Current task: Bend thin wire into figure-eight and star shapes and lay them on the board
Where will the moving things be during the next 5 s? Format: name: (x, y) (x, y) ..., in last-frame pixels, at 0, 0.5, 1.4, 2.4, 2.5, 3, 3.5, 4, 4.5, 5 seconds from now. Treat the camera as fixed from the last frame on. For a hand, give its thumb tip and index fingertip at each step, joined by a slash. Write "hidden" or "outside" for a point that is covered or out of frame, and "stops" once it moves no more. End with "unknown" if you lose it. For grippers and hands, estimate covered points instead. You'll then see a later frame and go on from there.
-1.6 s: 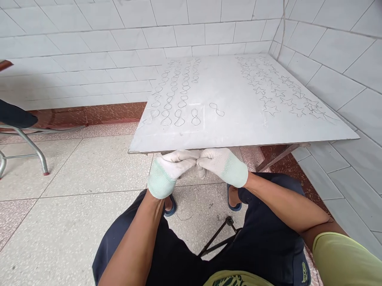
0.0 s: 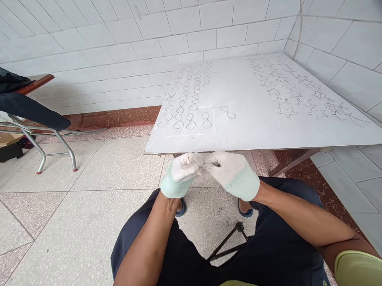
thin metal wire: (204, 165) (203, 166) (202, 160) (187, 155) (189, 156) (193, 163) (194, 163) (197, 159) (198, 163) (196, 159)
left hand: (198, 166)/(199, 167) (198, 163)/(197, 168) (200, 159)/(198, 166) (180, 153)/(179, 161) (182, 156)/(179, 164) (191, 165)/(187, 171) (191, 165)/(187, 170) (191, 159)/(190, 166) (197, 169)/(196, 169) (190, 157)/(195, 165)
right hand: (206, 165)/(204, 176) (205, 165)/(205, 178) (204, 163)/(205, 165) (190, 155)/(180, 157) (192, 155)/(182, 161) (199, 162)/(196, 167) (199, 162)/(195, 166) (202, 156)/(201, 162) (202, 161)/(201, 163) (201, 159)/(201, 160)

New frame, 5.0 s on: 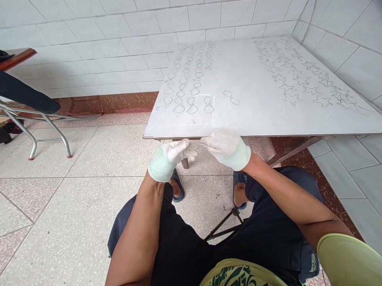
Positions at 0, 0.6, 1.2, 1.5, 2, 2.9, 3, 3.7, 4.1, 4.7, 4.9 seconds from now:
left hand: (192, 140)/(195, 150) (197, 154)/(195, 156) (200, 147)/(199, 152) (201, 143)/(201, 146) (198, 139)/(196, 147) (196, 142)/(195, 148) (196, 141)/(197, 147) (195, 140)/(196, 142) (194, 144)/(193, 150) (190, 145)/(191, 149) (192, 146)/(192, 151)
right hand: (202, 143)/(202, 145) (200, 146)/(201, 148) (200, 139)/(202, 147) (201, 137)/(204, 148) (201, 138)/(196, 144) (193, 146)/(198, 150) (195, 145)/(198, 150) (200, 142)/(199, 148) (198, 145)/(195, 149) (198, 146)/(193, 151) (200, 147)/(198, 156)

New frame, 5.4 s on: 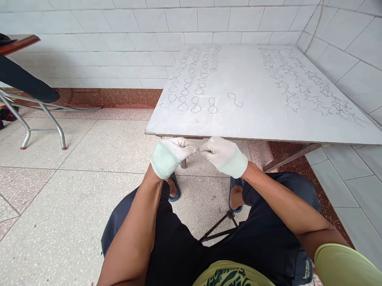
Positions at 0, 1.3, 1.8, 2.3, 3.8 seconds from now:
left hand: (196, 151)/(194, 152) (197, 145)/(197, 152) (202, 151)/(199, 155) (202, 144)/(199, 150) (201, 150)/(197, 155)
right hand: (203, 151)/(203, 160) (208, 152)/(206, 156) (208, 154)/(207, 158) (206, 149)/(205, 153) (209, 147)/(211, 154)

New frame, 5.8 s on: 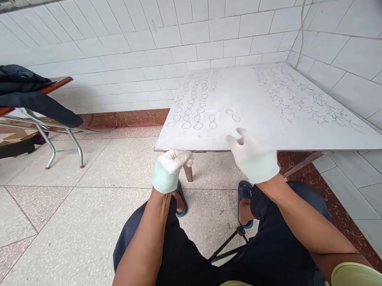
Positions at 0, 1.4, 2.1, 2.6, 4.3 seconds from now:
thin metal wire: (192, 156) (204, 153) (200, 151) (201, 152) (201, 156)
left hand: (190, 153)/(189, 165) (201, 155)/(203, 155) (198, 149)/(198, 154) (197, 148)/(195, 152) unknown
right hand: (232, 137)/(230, 129) (209, 149)/(209, 162) (201, 153)/(204, 159) (202, 156)/(202, 159) (205, 159)/(207, 165)

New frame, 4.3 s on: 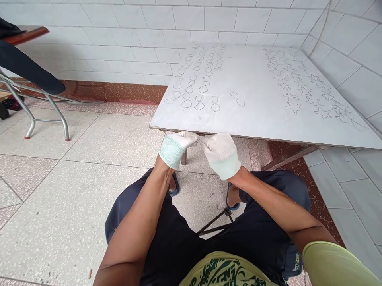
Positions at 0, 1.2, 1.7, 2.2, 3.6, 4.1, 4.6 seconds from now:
right hand: (203, 143)/(204, 149) (207, 151)/(205, 155) (207, 143)/(205, 145) (208, 144)/(206, 145) (206, 147)/(206, 150) stops

